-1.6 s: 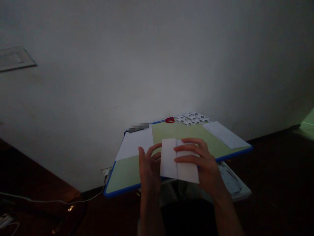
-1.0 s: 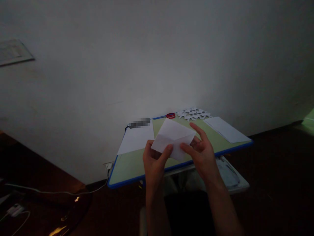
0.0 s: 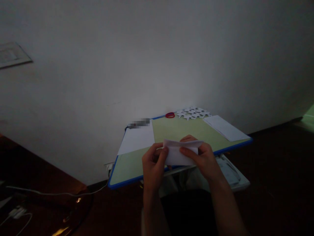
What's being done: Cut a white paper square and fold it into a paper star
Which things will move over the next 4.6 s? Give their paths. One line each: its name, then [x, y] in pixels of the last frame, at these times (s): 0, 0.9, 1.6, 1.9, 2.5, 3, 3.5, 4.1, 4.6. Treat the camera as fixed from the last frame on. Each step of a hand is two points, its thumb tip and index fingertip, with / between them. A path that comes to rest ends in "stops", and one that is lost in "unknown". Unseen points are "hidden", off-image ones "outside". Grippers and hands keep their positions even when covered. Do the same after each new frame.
folded white paper: [181, 153] [176, 158] [186, 148] [186, 147] [181, 155] [182, 158] [180, 162] [178, 154] [180, 157]
left hand: [169, 147]/[169, 148] [163, 146]/[166, 146] [187, 157]/[185, 144] [189, 158]/[194, 156] [187, 163]/[189, 161] [183, 161]/[183, 161] [186, 165]/[183, 158] [168, 159]/[177, 156] [174, 159]/[176, 154]
right hand: [180, 149]/[180, 149] [177, 176]/[171, 149] [181, 152]/[180, 146] [183, 156]/[179, 145] [181, 160]/[172, 147] [182, 164]/[172, 151] [182, 170]/[174, 167] [176, 160]/[176, 161] [180, 163]/[174, 153]

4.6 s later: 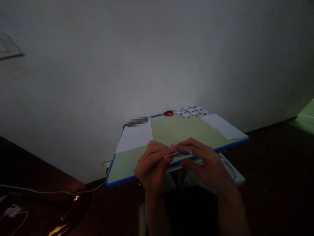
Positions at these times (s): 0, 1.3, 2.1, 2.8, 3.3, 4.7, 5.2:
folded white paper: [179, 154] [182, 162] [182, 160] [175, 155] [175, 147] [191, 141] [189, 150]
left hand: [171, 156]/[174, 151] [176, 163]/[179, 157] [176, 168]/[176, 163] [166, 150]/[166, 151] [162, 150]/[162, 149] [182, 152]/[181, 152] [181, 155]/[175, 144]
right hand: [178, 160]/[173, 151] [185, 163]/[180, 155] [190, 166]/[188, 161] [175, 161]/[176, 148] [182, 146]/[177, 141] [190, 145]/[190, 146] [186, 153]/[185, 152]

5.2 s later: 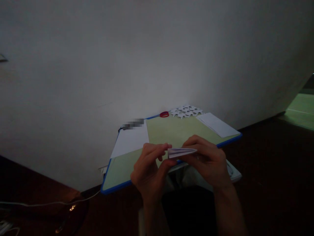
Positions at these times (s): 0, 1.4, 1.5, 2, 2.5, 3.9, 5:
folded white paper: [181, 153] [186, 160] [185, 159] [179, 164] [179, 163] [176, 156] [174, 153]
left hand: [173, 159]/[167, 147] [182, 160]/[180, 163] [183, 161]/[181, 163] [175, 154]/[177, 154] [174, 151]/[172, 149] [165, 141]/[167, 148] [159, 142]/[169, 143]
right hand: [179, 156]/[177, 155] [186, 160]/[188, 160] [185, 160]/[188, 160] [181, 154]/[180, 155] [179, 150]/[180, 152] [181, 138]/[181, 152] [180, 137]/[178, 145]

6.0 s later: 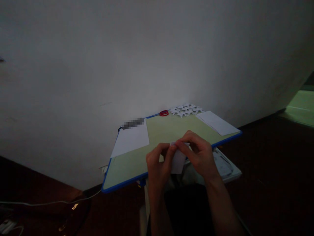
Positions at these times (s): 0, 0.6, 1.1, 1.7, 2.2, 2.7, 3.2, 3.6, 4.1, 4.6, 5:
folded white paper: [178, 159] [178, 160] [176, 156] [176, 153] [168, 152] [162, 150] [173, 146] [173, 151] [171, 155] [171, 157] [167, 157]
left hand: [174, 146]/[175, 152] [169, 144]/[170, 147] [165, 141]/[166, 145] [166, 141]/[167, 145] [154, 139]/[154, 144] [153, 139]/[154, 145] [169, 152]/[170, 148] [170, 154]/[171, 152] [168, 154]/[168, 153] [167, 155]/[167, 154] [159, 147]/[161, 149]
right hand: [177, 143]/[178, 147] [178, 143]/[178, 147] [176, 137]/[175, 142] [179, 135]/[179, 145] [169, 140]/[170, 150] [172, 152]/[165, 150] [174, 147]/[172, 147] [175, 151]/[177, 150] [175, 153]/[175, 151] [176, 150]/[179, 151] [172, 143]/[173, 148]

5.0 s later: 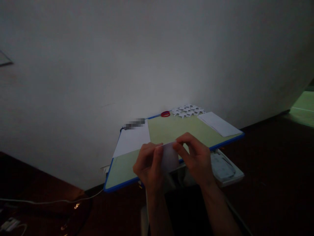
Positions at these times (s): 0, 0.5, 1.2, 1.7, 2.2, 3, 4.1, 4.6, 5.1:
folded white paper: [169, 157] [172, 153] [169, 153] [171, 154] [179, 162] [177, 158] [167, 149] [166, 151] [173, 144]
left hand: [161, 147]/[163, 149] [161, 142]/[163, 143] [158, 143]/[159, 144] [159, 142]/[159, 145] [170, 149]/[170, 152] [175, 148]/[176, 153] [149, 150]/[150, 150] [151, 143]/[157, 137] [172, 151]/[174, 144]
right hand: [174, 143]/[175, 148] [176, 138]/[175, 140] [169, 144]/[171, 148] [170, 143]/[173, 153] [171, 151]/[172, 154] [178, 148]/[179, 153] [178, 148]/[172, 138] [176, 141]/[175, 134] [173, 144]/[173, 133]

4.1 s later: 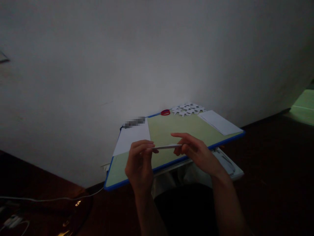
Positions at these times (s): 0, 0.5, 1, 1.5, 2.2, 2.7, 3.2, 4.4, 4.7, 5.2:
folded white paper: [167, 147] [166, 149] [173, 142] [168, 147] [176, 148] [174, 150] [176, 147] [173, 145] [179, 144] [173, 143]
left hand: [149, 149]/[150, 148] [151, 142]/[157, 135] [172, 149]/[174, 142] [157, 140]/[161, 140] [173, 144]/[171, 138] [165, 148]/[165, 135] [173, 145]/[168, 133] [168, 144]/[177, 148] [174, 145]/[177, 148] [161, 142]/[160, 143]
right hand: [179, 147]/[172, 137] [177, 140]/[175, 132] [174, 143]/[173, 131] [178, 151]/[176, 147] [182, 146]/[182, 143] [182, 142]/[183, 132] [175, 140]/[178, 126] [175, 141]/[175, 137] [175, 142]/[176, 139] [181, 139]/[179, 137]

